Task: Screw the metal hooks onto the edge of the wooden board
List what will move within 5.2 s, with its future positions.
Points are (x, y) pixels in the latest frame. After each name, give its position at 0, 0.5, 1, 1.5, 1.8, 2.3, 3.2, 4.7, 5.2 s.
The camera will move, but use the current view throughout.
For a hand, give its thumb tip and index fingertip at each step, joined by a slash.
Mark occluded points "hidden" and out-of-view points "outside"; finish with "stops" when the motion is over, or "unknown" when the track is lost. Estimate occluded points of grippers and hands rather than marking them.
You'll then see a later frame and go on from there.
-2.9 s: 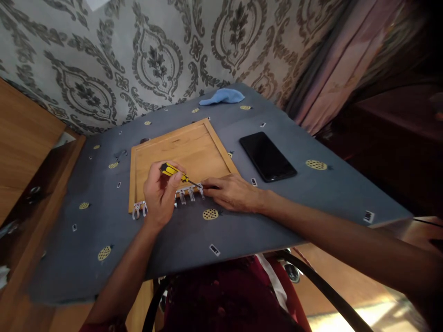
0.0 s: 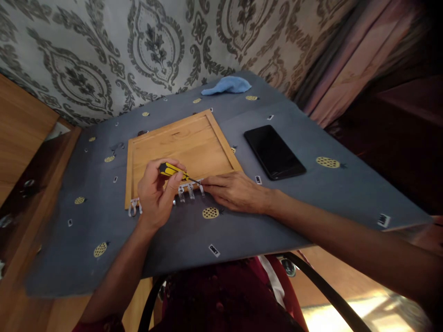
yellow and black screwdriver: (177, 172) (179, 172) (190, 167) stops
left hand: (180, 173)/(179, 164) (184, 172)/(176, 155) (200, 170)/(194, 148) (196, 175)/(182, 146) (193, 173)/(183, 149) (196, 171)/(184, 147) (190, 175)/(175, 152) stops
right hand: (211, 194)/(196, 191) (211, 193)/(199, 190) (211, 193)/(200, 191) (211, 194)/(201, 192) (210, 194)/(200, 191) (209, 194)/(199, 191) (212, 189)/(200, 188) (201, 186)/(198, 184) (202, 183)/(199, 185)

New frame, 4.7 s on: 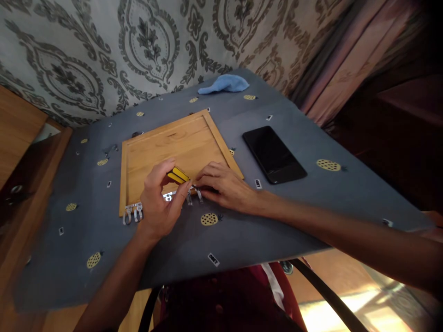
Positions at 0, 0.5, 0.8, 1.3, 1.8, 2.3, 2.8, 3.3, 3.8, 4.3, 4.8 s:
yellow and black screwdriver: (183, 178) (183, 177) (184, 175) (176, 177) (183, 178) (181, 176) (183, 172) (178, 173) (178, 173) (174, 173) (179, 174)
left hand: (188, 186)/(170, 163) (186, 185)/(172, 161) (187, 184)/(176, 158) (185, 183)/(169, 162) (187, 187)/(176, 166) (187, 181)/(175, 159) (189, 176)/(177, 153) (181, 179)/(174, 156) (182, 178)/(173, 153) (180, 177)/(167, 152) (183, 180)/(175, 156)

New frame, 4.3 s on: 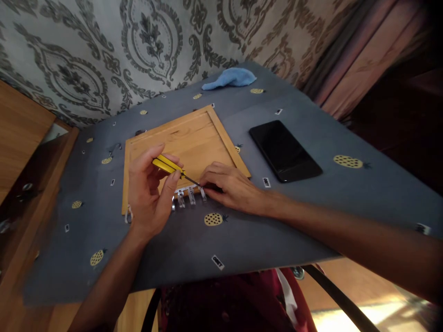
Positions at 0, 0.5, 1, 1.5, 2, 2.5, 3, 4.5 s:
yellow and black screwdriver: (174, 169) (180, 171) (181, 169) (188, 171) (183, 173) (184, 173) (185, 172) (193, 167)
left hand: (180, 174)/(166, 146) (185, 177)/(174, 150) (189, 174)/(174, 147) (197, 174)/(182, 147) (192, 177)/(175, 148) (193, 179)/(175, 149) (193, 179)/(176, 152) (194, 175)/(193, 145)

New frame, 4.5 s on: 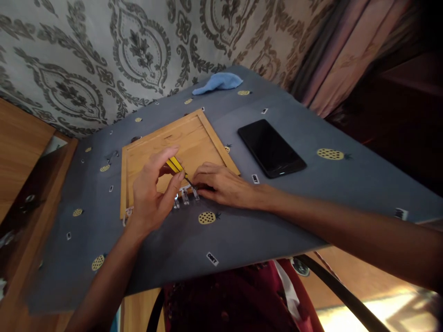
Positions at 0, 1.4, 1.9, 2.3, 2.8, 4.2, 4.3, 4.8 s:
yellow and black screwdriver: (179, 169) (172, 173) stops
left hand: (182, 176)/(176, 148) (178, 176)/(166, 152) (177, 174)/(166, 153) (175, 174)/(164, 152) (180, 176)/(166, 152) (177, 174)/(165, 152) (178, 174)/(165, 152) (176, 175)/(162, 150)

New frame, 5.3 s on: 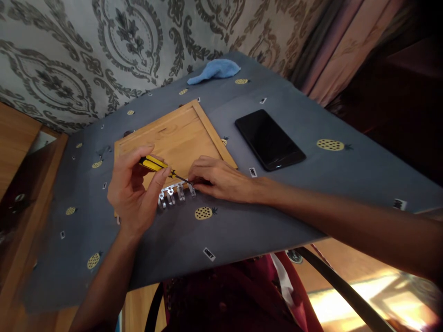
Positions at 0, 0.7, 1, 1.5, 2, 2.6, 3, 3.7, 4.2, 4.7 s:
yellow and black screwdriver: (163, 169) (152, 166) (160, 169) (162, 167) (178, 170) (168, 166) (173, 169) (169, 172) (173, 172) (170, 175)
left hand: (171, 168)/(155, 146) (157, 164)/(138, 141) (166, 168)/(152, 145) (166, 164)/(156, 147) (165, 121)/(176, 144) (157, 121)/(163, 134) (174, 123)/(179, 142) (151, 124)/(166, 145) (158, 126)/(172, 146) (156, 131)/(163, 138)

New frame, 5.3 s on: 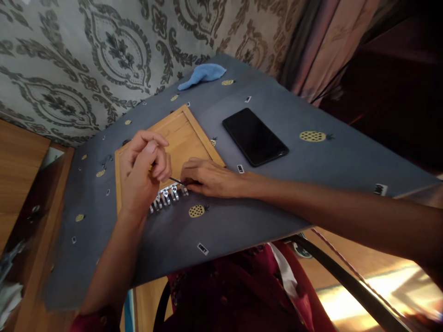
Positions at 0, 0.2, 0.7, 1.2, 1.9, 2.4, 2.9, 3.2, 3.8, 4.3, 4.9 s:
yellow and black screwdriver: (161, 173) (153, 177) (159, 171) (150, 180) (151, 175) (154, 173) (144, 171) (152, 175) (156, 174) (153, 174) (158, 172)
left hand: (158, 137)/(165, 147) (139, 141)/(151, 149) (145, 132)/(162, 149) (152, 167)/(145, 161) (155, 169)/(144, 161) (160, 172)/(146, 149) (150, 169)/(133, 146) (155, 173)/(141, 151) (161, 175)/(149, 154) (156, 171)/(150, 155) (135, 136)/(156, 156)

